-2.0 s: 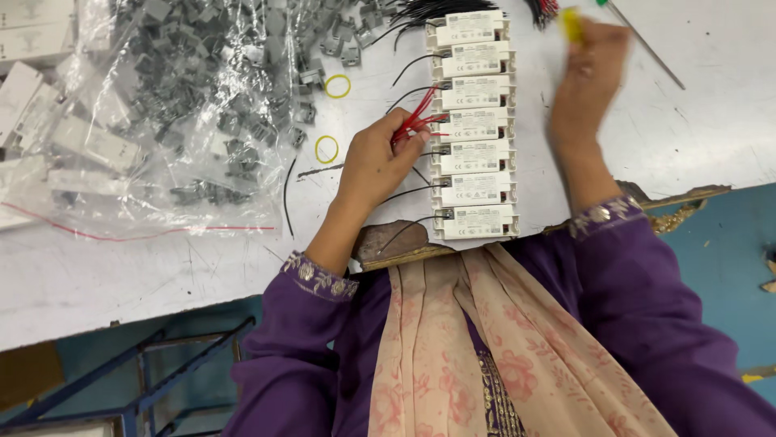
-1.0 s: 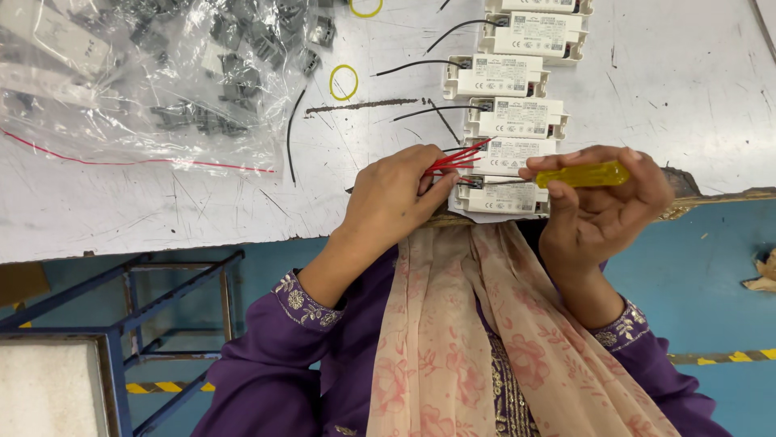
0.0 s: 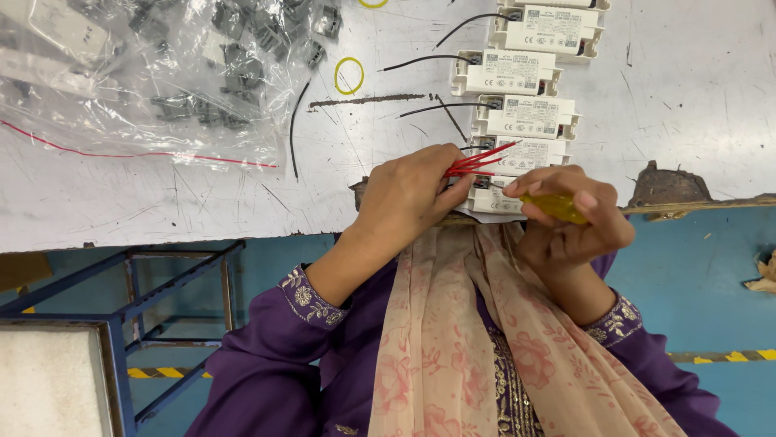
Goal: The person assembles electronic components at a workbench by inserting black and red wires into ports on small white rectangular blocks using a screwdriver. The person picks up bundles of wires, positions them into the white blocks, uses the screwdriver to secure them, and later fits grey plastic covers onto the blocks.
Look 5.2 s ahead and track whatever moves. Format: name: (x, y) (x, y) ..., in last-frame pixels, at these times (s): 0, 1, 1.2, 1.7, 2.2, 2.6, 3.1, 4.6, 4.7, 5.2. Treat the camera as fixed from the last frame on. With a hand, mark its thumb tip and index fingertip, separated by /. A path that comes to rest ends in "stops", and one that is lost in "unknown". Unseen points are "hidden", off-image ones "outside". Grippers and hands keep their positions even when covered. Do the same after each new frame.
yellow-handled screwdriver: (541, 203) (607, 155) (589, 150) (570, 146) (566, 150) (568, 160) (563, 164) (586, 118) (589, 117) (583, 122)
small bunch of red wires: (473, 163) (422, 117) (468, 139) (462, 126) (465, 131) (467, 132) (475, 133) (467, 109) stops
left hand: (472, 176)/(453, 171) (426, 132)/(422, 124) (458, 145)/(460, 131) (465, 144)/(455, 136) (465, 145)/(453, 137) (467, 146)/(454, 139) (472, 147)/(460, 139) (471, 126)/(466, 110) (467, 126)/(461, 107) (467, 125)/(458, 109)
right hand: (531, 189)/(585, 195) (609, 156)/(685, 141) (591, 150)/(663, 129) (568, 146)/(629, 126) (561, 145)/(619, 134) (557, 163)/(615, 148) (552, 162)/(609, 156) (583, 117)/(657, 93) (584, 117)/(657, 92) (575, 121)/(642, 95)

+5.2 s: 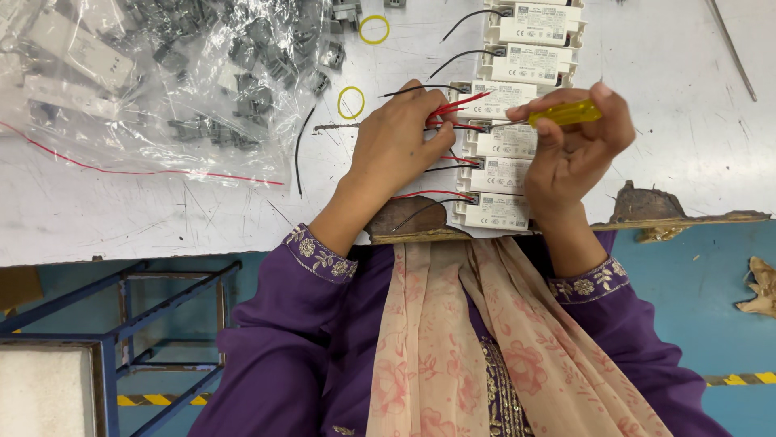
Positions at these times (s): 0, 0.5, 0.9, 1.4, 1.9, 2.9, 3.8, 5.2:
yellow-handled screwdriver: (548, 117) (545, 127) (548, 126) (541, 125) (544, 124) (562, 109) (545, 127) (598, 93)
small bunch of red wires: (451, 108) (461, 114) (465, 115) (464, 116) (463, 116) (447, 118) (464, 119) (484, 52)
left hand: (449, 127)/(441, 113) (453, 128)/(444, 114) (458, 129)/(449, 116) (460, 128)/(449, 118) (460, 130)/(450, 118) (452, 128)/(440, 125) (468, 134)/(458, 124) (498, 58)/(479, 52)
right hand: (543, 117)/(595, 89) (536, 122)/(583, 107) (530, 120)/(575, 104) (522, 123)/(565, 106) (527, 121)/(570, 102) (558, 111)/(611, 83) (533, 122)/(580, 106) (603, 85)/(676, 50)

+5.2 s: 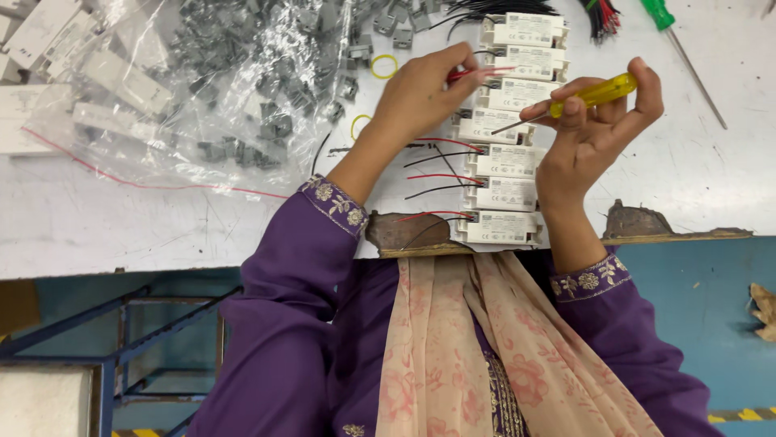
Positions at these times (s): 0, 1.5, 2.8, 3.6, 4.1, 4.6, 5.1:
yellow-handled screwdriver: (570, 104) (531, 95) (542, 84) (654, 69) (592, 46) (579, 41) (567, 40)
small bunch of red wires: (473, 74) (456, 101) (454, 106) (501, 55) (483, 67) stops
left hand: (485, 79)/(469, 75) (453, 110)/(442, 106) (460, 109)/(452, 112) (496, 47)/(484, 48) (485, 68)/(476, 68) (487, 72)/(476, 71) (489, 79)/(481, 76)
right hand: (573, 97)/(631, 68) (521, 97)/(564, 68) (543, 81)/(589, 47) (690, 50)/(737, 30) (589, 35)/(649, 6) (569, 41)/(621, 2) (552, 44)/(597, 13)

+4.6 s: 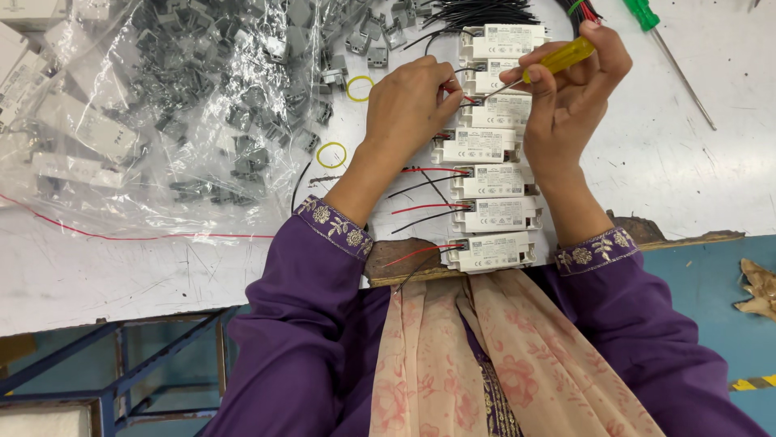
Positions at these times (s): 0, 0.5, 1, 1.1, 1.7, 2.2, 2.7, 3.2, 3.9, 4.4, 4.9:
yellow-handled screwdriver: (543, 68) (532, 68) (535, 68) (534, 72) (607, 81) (548, 119) (565, 106) (600, 48) (544, 27) (537, 30) (522, 45)
left hand: (459, 94)/(448, 94) (462, 102)/(453, 100) (461, 103)/(453, 103) (461, 103)/(454, 103) (383, 40)/(392, 40) (516, 92)/(545, 54) (498, 82)/(505, 80) (472, 61)/(472, 52) (467, 72)/(467, 70) (468, 73)/(469, 72) (467, 63)/(470, 46)
right hand: (534, 68)/(580, 31) (518, 71)/(557, 42) (519, 73)/(560, 45) (518, 76)/(559, 47) (631, 68)/(640, 48) (501, 105)/(520, 94) (566, 80)/(560, 70) (698, 9)/(610, 63) outside/(559, 12) outside/(557, 17) (565, 2)/(538, 27)

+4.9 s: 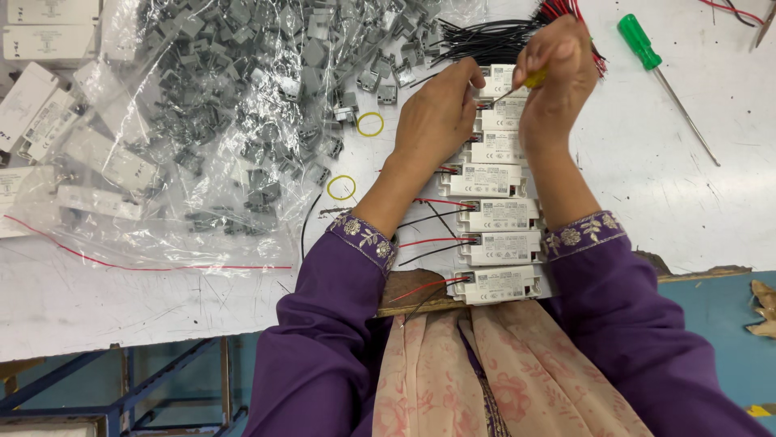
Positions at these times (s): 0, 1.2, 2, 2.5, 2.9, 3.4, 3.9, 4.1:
yellow-handled screwdriver: (526, 83) (581, 46) (593, 165) (661, 166) (628, 171) (597, 155) (668, 125) (669, 131)
banded bundle of red and black wires: (563, 17) (561, 18) (574, 162) (690, 148) (704, 176) stops
single red wire: hidden hidden hidden (525, 145) (530, 157) (535, 110) (490, 51) (496, 62)
left hand: (472, 97)/(475, 81) (499, 87)/(488, 68) (512, 123)/(512, 119) (481, 148)/(481, 139) (491, 172)/(492, 150) (526, 124)/(526, 109) (481, 63)/(492, 40) (484, 59)/(494, 51)
right hand: (567, 45)/(541, 65) (554, 54)/(585, 33) (558, 153)/(577, 126) (612, 149)/(622, 130) (580, 158)/(575, 154) (633, 115)/(617, 108) (674, 115)/(690, 101) (664, 117)/(714, 95)

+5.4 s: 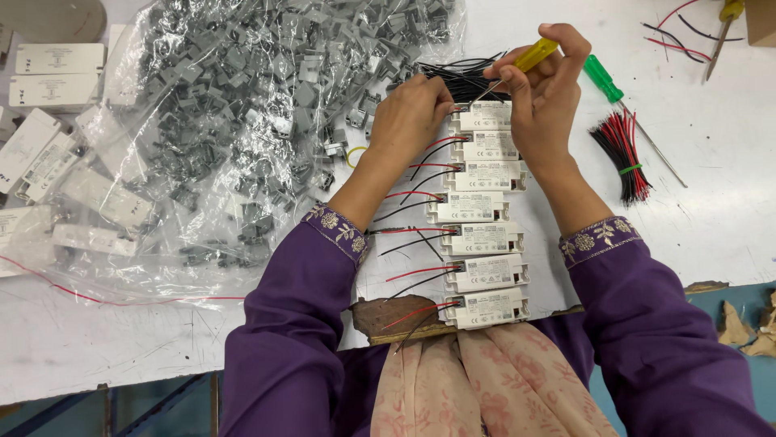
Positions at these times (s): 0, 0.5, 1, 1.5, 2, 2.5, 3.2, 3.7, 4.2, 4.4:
yellow-handled screwdriver: (519, 67) (518, 69) (510, 68) (505, 70) (507, 68) (502, 69) (592, 171) (580, 194) stops
single red wire: (453, 106) (455, 106) (457, 108) (459, 108) (456, 105) (456, 103) (418, 109) stops
handful of grey plastic covers: hidden hidden hidden hidden hidden hidden hidden (399, 65) (357, 114) (351, 127)
left hand: (451, 107)/(442, 104) (450, 108)/(440, 104) (450, 109)/(441, 107) (453, 110)/(443, 106) (449, 106)/(433, 100) (454, 108)/(439, 100) (371, 90)/(360, 80) (398, 88)/(405, 59) (369, 127)/(358, 100) (349, 142)/(349, 110)
right hand: (507, 63)/(542, 39) (505, 66)/(542, 42) (497, 65)/(529, 40) (491, 70)/(518, 45) (494, 67)/(521, 43) (491, 68)/(517, 44) (592, 167)/(609, 169) (545, 256)/(557, 252) (542, 254)/(551, 251) (541, 252)/(550, 249)

